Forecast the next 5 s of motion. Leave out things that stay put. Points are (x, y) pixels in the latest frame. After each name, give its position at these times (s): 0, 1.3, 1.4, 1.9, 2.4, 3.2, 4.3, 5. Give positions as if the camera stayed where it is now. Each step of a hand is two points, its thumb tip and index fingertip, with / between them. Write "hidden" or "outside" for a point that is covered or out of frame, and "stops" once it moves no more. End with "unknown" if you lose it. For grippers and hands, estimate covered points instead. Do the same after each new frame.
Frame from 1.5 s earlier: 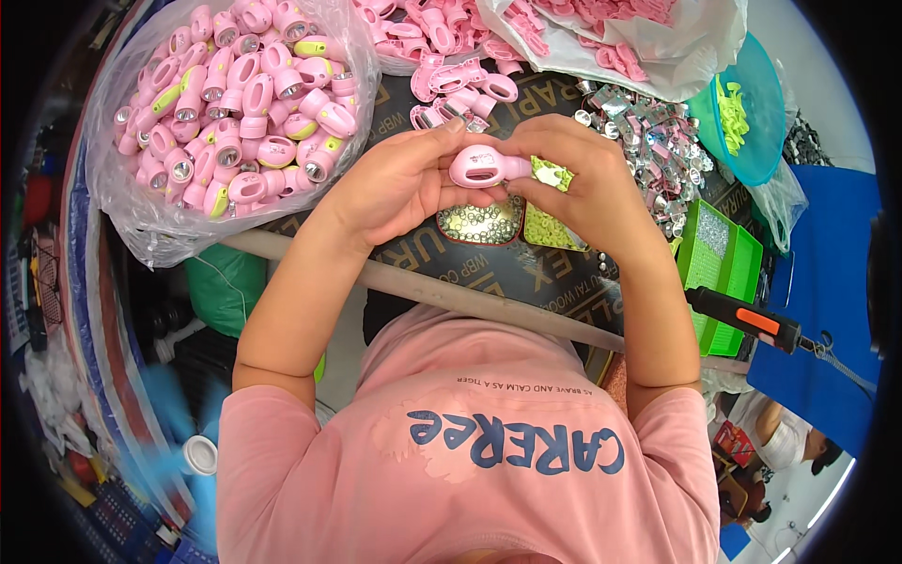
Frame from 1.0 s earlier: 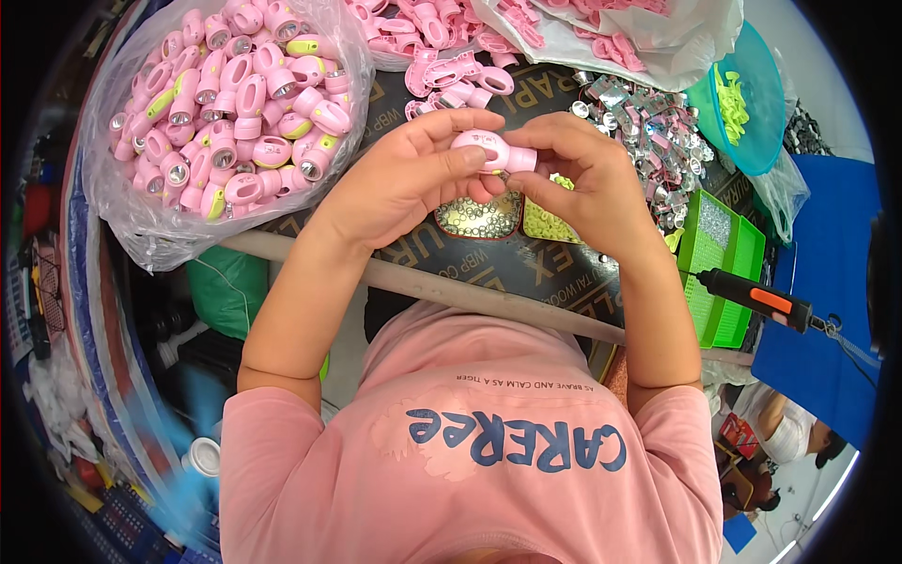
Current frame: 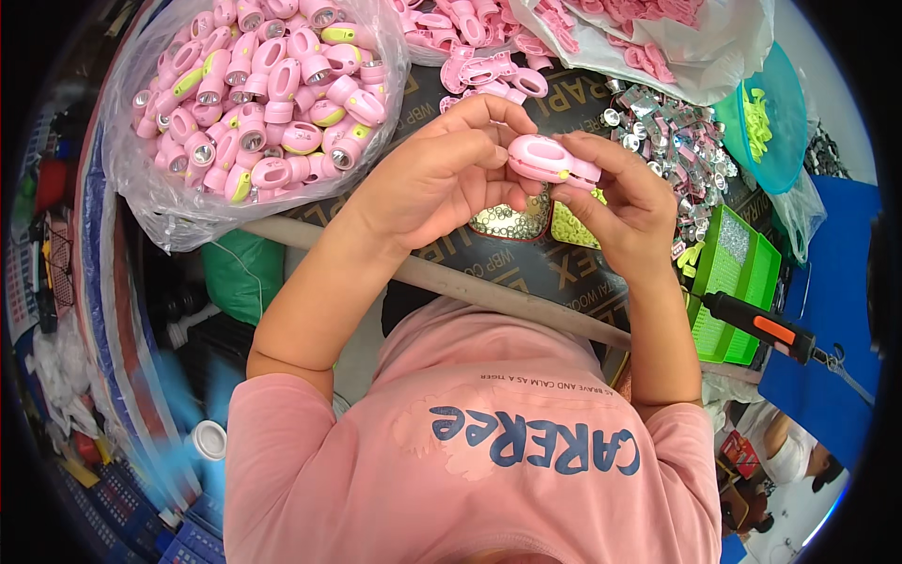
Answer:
pink mini flashlight: (551, 162) (570, 158) (572, 158) (572, 170) (577, 166) (585, 187) (569, 213) (605, 215)
left hand: (503, 147)/(535, 127) (495, 189)/(503, 178) (498, 187)/(500, 182) (508, 161)/(515, 150) (521, 164)/(530, 142) (596, 262)/(607, 135) (586, 132)/(604, 202) (611, 174)/(625, 199)
right hand: (558, 195)/(569, 143) (574, 191)/(589, 140) (575, 190)/(590, 141) (575, 194)/(592, 153) (576, 191)/(596, 154) (581, 209)/(604, 171) (592, 224)/(594, 195) (667, 291)/(666, 283)

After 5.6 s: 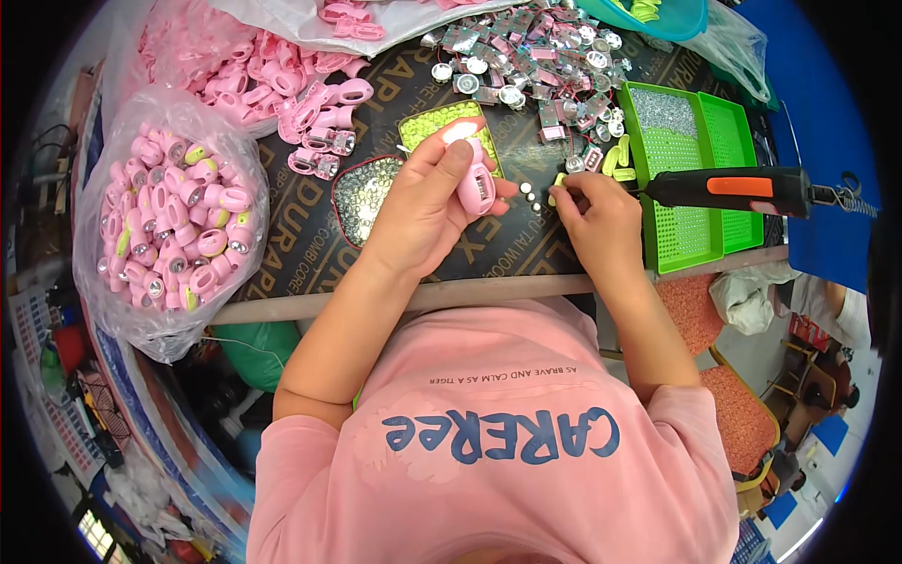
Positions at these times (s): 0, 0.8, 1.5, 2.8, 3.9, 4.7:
pink mini flashlight: (472, 172) (454, 162) (489, 182) (584, 227) stops
yellow-green battery cover: (560, 182) (489, 169) (517, 183) (596, 224) hidden (600, 226)
black and orange electric screwdriver: (729, 189) (729, 189) (729, 189) (751, 164) (748, 239) (731, 256)
left hand: (457, 141)/(483, 128) (439, 133)/(457, 112) (503, 205)/(489, 124) (570, 242)/(600, 214) (577, 243)/(588, 212) (579, 246)/(593, 217)
right hand: (561, 195)/(570, 185) (495, 189)/(499, 167) (514, 203)/(519, 167) (696, 136)/(717, 138) (688, 219)/(713, 213) (657, 228)/(687, 221)

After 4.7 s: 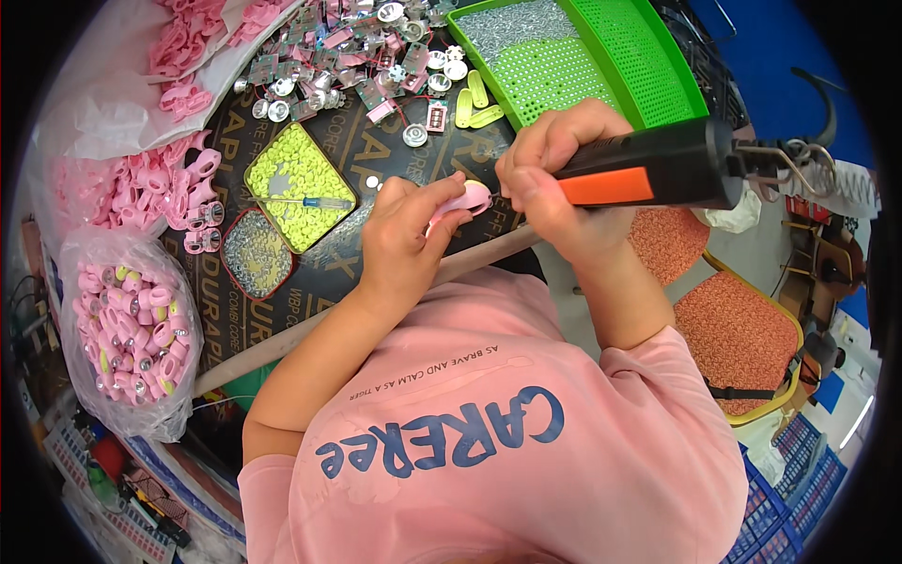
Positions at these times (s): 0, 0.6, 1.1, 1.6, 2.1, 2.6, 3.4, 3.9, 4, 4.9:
pink mini flashlight: (461, 203) (478, 229) (475, 237) (475, 241) (471, 239) (488, 232) stops
yellow-green battery cover: (476, 188) (497, 224) (494, 234) (494, 229) (487, 230) (493, 234) (493, 230) (491, 229) (491, 228) hidden
black and orange electric screwdriver: (627, 175) (750, 44) (714, 15) (719, 16) (764, 49) (317, 299) (239, 352) (213, 364) (218, 360) (183, 384)
left hand: (462, 217)/(459, 182) (475, 255)/(500, 245) (480, 271)/(498, 258) (475, 277)/(490, 265) (473, 279)/(483, 266) (494, 265)/(500, 244) (495, 269)/(496, 254) (496, 269)/(496, 254) (494, 271)/(496, 254) (502, 271)/(502, 256)
right hand: (500, 179)/(541, 151) (697, 5)/(708, 25) outside/(668, 3) outside/(671, 6) (716, 8)/(724, 21) (550, 176)/(577, 156) (505, 215)/(545, 182) (486, 220)/(533, 174) (489, 216)/(536, 171) (455, 224)/(492, 215)

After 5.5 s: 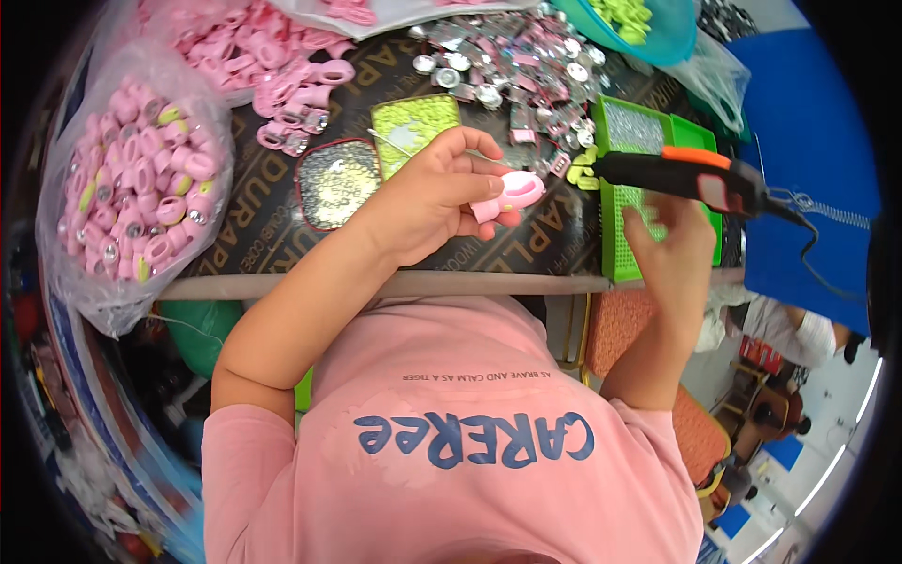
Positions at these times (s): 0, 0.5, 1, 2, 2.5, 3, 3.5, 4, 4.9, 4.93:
pink mini flashlight: (507, 196) (489, 194) (466, 189) (62, 194) hidden hidden hidden hidden hidden hidden
pink flashlight half shell with LED module: (303, 116) (303, 116) (303, 116) (303, 116) (299, 114) (295, 151) (324, 160) (333, 148) (321, 167) (319, 167)
left hand: (502, 183)/(501, 156) (490, 173)/(485, 156) (463, 174)/(463, 156) (63, 200)/(53, 181) (264, 139)/(256, 98) (275, 133)/(281, 106) (328, 141)/(337, 109) (333, 139)/(343, 119) (329, 128)/(362, 126) (328, 126)/(359, 130)
right hand: (645, 213)/(653, 197) (503, 207)/(509, 170) (478, 202)/(484, 166) (441, 147)/(435, 125) (329, 124)/(324, 97) (395, 128)/(397, 109) (439, 138)/(433, 134) (379, 126)/(374, 113) (349, 154)/(329, 143) (349, 156)/(329, 146)

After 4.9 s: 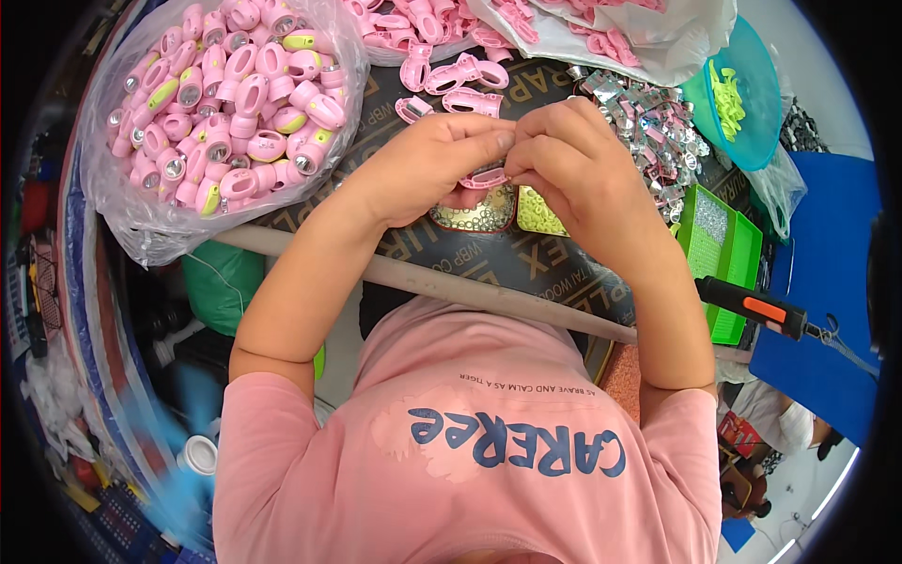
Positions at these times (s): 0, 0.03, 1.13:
pink flashlight half shell with LED module: (486, 172) (485, 171) (469, 120)
left hand: (509, 139)/(530, 148) (509, 136)/(527, 151) (450, 110)/(472, 105)
right hand: (530, 175)/(527, 161) (529, 177)/(524, 162) (526, 15)/(532, 4)

